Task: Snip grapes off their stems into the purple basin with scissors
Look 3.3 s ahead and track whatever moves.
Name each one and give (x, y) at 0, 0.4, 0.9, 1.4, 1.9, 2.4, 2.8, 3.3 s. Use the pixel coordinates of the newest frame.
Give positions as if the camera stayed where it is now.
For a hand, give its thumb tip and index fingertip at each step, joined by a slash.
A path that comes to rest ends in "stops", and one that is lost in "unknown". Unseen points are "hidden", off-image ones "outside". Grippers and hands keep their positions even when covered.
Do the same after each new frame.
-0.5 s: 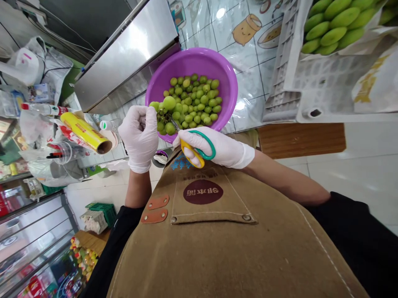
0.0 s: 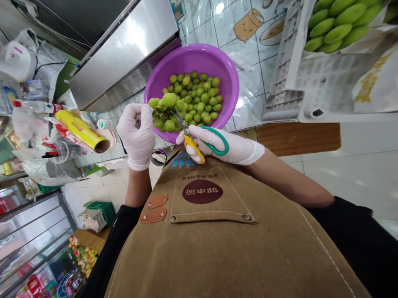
scissors with green and yellow handles: (195, 137) (197, 135) (196, 131) (197, 133) (207, 138) (194, 137) (193, 128) (193, 129)
small bunch of green grapes: (164, 112) (160, 112) (167, 115) (170, 115) (165, 112) (167, 115) (173, 115) (176, 116)
left hand: (145, 99)/(148, 115) (137, 97)/(140, 115) (152, 104)/(148, 116) (158, 103)/(153, 114) (150, 95)/(149, 112) (152, 96)/(150, 114) (161, 105)/(154, 117) (165, 103)/(158, 115)
right hand: (182, 122)/(185, 147) (189, 145)/(200, 140) (187, 140)/(201, 136) (186, 142)/(199, 141) (197, 128)/(190, 148) (186, 145)/(196, 143) (179, 136)/(204, 135) (181, 140)/(204, 135)

